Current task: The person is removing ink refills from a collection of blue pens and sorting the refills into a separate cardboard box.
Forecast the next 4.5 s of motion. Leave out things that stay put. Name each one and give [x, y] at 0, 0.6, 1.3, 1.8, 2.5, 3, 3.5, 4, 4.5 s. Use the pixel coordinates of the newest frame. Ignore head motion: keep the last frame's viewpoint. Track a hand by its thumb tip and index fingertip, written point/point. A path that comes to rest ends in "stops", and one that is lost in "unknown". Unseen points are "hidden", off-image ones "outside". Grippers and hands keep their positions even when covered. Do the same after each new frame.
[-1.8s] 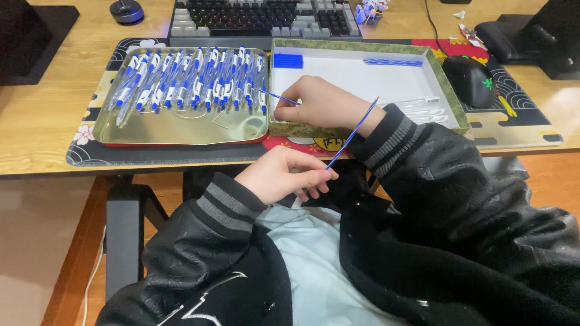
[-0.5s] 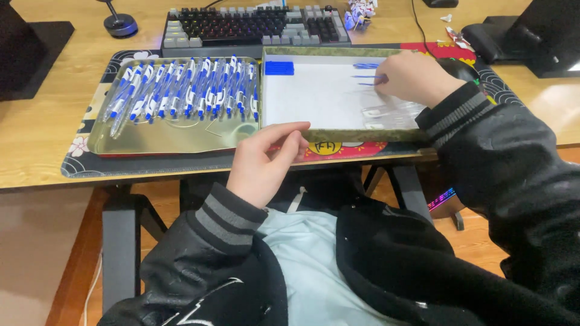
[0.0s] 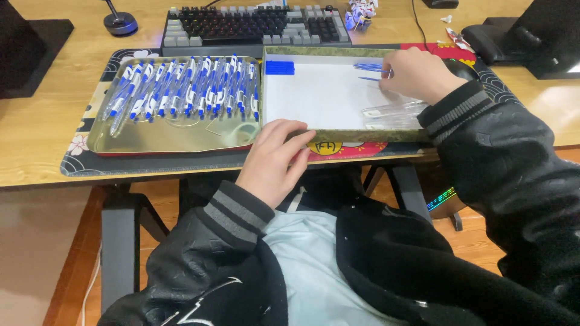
blue ink refill: [373, 70] [373, 68] [373, 68] [444, 52] [459, 39] [376, 54] [327, 80] [341, 103] [343, 94]
clear pen with white clip: [126, 101] [126, 101] [126, 101] [126, 101] [122, 97] [265, 58] [311, 116] [286, 113] [293, 118]
blue pen plunger: hidden hidden hidden hidden hidden [306, 37] [323, 96] [249, 77] [274, 87]
left hand: [307, 151]/[312, 135] [307, 150]/[311, 145] [304, 149]/[309, 147] [154, 102]/[145, 111] [103, 112]/[107, 118] [222, 88]/[226, 82] [302, 126]/[314, 128] [277, 105]/[282, 93] [293, 119]/[290, 102]
right hand: [384, 80]/[389, 78] [385, 77]/[393, 74] [386, 78]/[394, 75] [427, 59]/[415, 83] [444, 48]/[424, 61] [368, 62]/[357, 59] [314, 98]/[307, 77] [308, 98]/[291, 99] [311, 97]/[296, 101]

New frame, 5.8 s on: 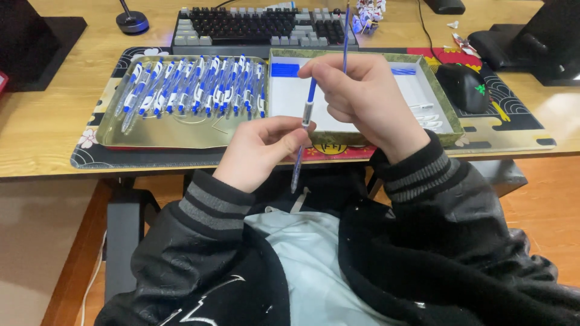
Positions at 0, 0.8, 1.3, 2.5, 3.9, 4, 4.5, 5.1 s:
blue ink refill: [345, 43] [282, 75] [275, 72] [278, 68] [281, 109] [285, 119] [215, 251] [216, 283]
clear pen with white clip: [302, 147] [305, 153] [305, 153] [298, 156] [192, 253] [192, 253] [188, 253] [196, 268]
blue pen plunger: [312, 90] [279, 90] [276, 85] [283, 78] stops
left hand: [306, 134]/[315, 127] [305, 137]/[317, 136] [306, 139]/[314, 133] [295, 128]/[305, 124] [304, 131]/[311, 130] [317, 146]/[321, 143] [326, 152]/[336, 154] [331, 158]/[343, 160]
right hand: [317, 67]/[302, 79] [295, 86]/[296, 93] [285, 80]/[287, 87] [272, 71]/[276, 85] [277, 119]/[270, 114] [279, 129]/[274, 123] [220, 253]/[242, 221] [241, 248]/[249, 254]

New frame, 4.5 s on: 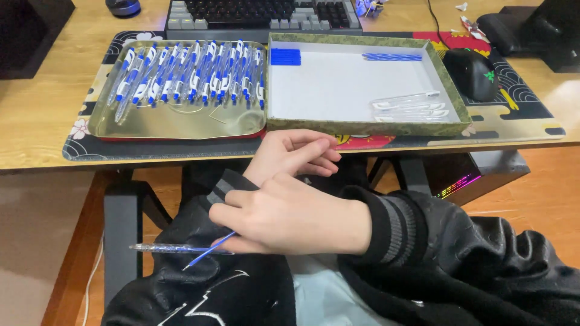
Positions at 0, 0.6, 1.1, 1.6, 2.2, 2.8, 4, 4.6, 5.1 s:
blue ink refill: [214, 247] [216, 279] [239, 270] [321, 188] [336, 126] [372, 11] [406, 68] [409, 66] [417, 37]
clear pen with white clip: [186, 249] [195, 264] [224, 255] [308, 211] [296, 129] [318, 39] [392, 83] [411, 77] [419, 48]
blue ink refill: hidden hidden hidden hidden hidden [315, 110] [286, 60] stops
left hand: [328, 143]/[338, 145] [333, 149]/[346, 152] [332, 178]/[347, 188] [326, 180]/[342, 192] [266, 97]/[272, 84] [314, 134]/[324, 126] [290, 115]/[297, 106] stops
right hand: [219, 248]/[241, 216] [241, 243]/[249, 249] [259, 262]/[268, 251] [323, 201]/[337, 212] [311, 143]/[302, 124] [316, 33]/[315, 36] [398, 86]/[394, 91] [402, 80]/[404, 82] [406, 59]/[413, 64]

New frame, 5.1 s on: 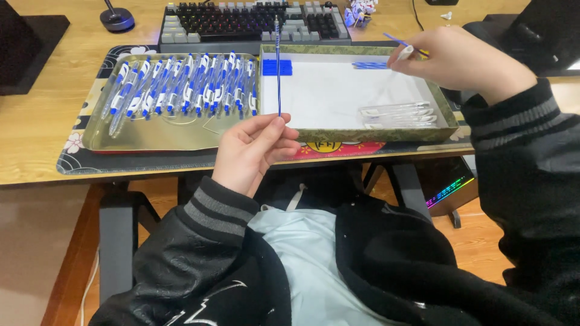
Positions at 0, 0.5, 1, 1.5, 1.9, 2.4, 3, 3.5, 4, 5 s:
blue ink refill: [404, 44] [360, 75] [379, 69] [330, 16] [275, 108] [277, 102] [268, 88] [306, 38] [344, 66] [364, 47]
clear pen with white clip: [403, 56] [369, 96] [379, 100] stops
blue ink refill: [278, 71] [282, 72] [285, 77] [313, 104] [363, 171] [369, 173] [360, 163] [279, 86] [350, 69] [364, 67]
left hand: [282, 123]/[290, 116] [284, 125]/[292, 118] [286, 127]/[294, 121] [313, 160]/[320, 157] [335, 206]/[341, 199] [333, 208]/[341, 202] [333, 197]/[339, 191] [293, 128]/[304, 128] [288, 129]/[290, 114] [288, 130]/[293, 116]
right hand: [394, 65]/[401, 70] [361, 98]/[362, 92] [366, 88]/[372, 90] [299, 46]/[293, 61] [280, 127]/[280, 125] [273, 126]/[271, 127] [269, 101]/[274, 122] [277, 72]/[259, 82] [349, 69]/[359, 78] [366, 55]/[376, 68]

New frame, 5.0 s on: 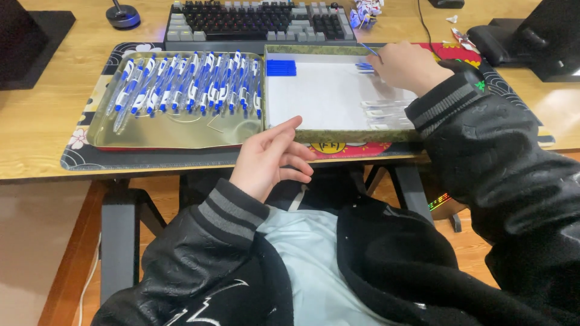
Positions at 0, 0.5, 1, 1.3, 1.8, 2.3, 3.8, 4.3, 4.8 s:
blue ink refill: [370, 50] [374, 73] [392, 69] [426, 56] [432, 63] [427, 66] [324, 129] [328, 127] [322, 128]
clear pen with white clip: [143, 84] [143, 84] [143, 84] [143, 84] [143, 84] [137, 86] [272, 108] [275, 123] [281, 118]
blue pen plunger: hidden hidden hidden hidden hidden hidden [232, 77] [271, 70] [246, 76]
left hand: [294, 131]/[299, 117] [275, 120]/[290, 110] [173, 95]/[179, 91] [166, 104]/[161, 105] [128, 106]/[125, 103] [120, 105]/[118, 105] [273, 102]/[270, 97] [275, 105]/[275, 90] [273, 104]/[271, 91]
right hand: [371, 58]/[381, 71] [372, 80]/[390, 98] [384, 75]/[391, 90] [412, 63]/[400, 88] [416, 69]/[402, 93] [412, 70]/[398, 96] [302, 115]/[289, 128] [304, 118]/[296, 115] [303, 121]/[293, 116]

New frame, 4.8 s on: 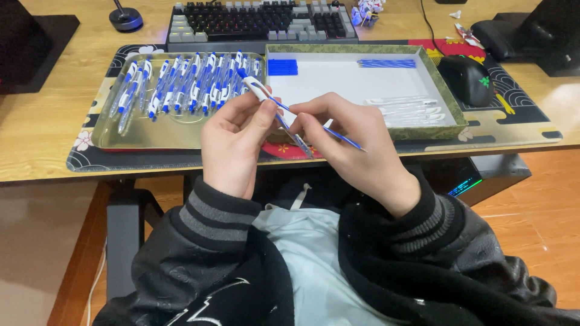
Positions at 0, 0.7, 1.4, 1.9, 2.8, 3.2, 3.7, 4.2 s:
blue ink refill: [322, 127] [336, 98] [388, 25] [277, 71] [272, 61] [270, 58] [301, 69] [294, 34]
clear pen with white clip: [278, 116] [293, 129] [312, 157] [316, 165] [314, 167] [305, 167] [274, 98] [261, 53]
blue pen plunger: [243, 74] [269, 92] [328, 79] [282, 84] [272, 76] stops
left hand: [272, 103]/[270, 90] [296, 124]/[292, 108] [317, 144]/[325, 134] [326, 155]/[332, 150] [323, 156]/[329, 139] [315, 147]/[320, 142] [234, 90]/[229, 76] [280, 113]/[292, 104]
right hand: [303, 120]/[293, 115] [322, 95]/[300, 108] [343, 48]/[327, 62] [296, 82]/[294, 88] [289, 73]/[290, 83] [280, 69]/[295, 77] [289, 85]/[274, 97] [263, 61]/[260, 65]

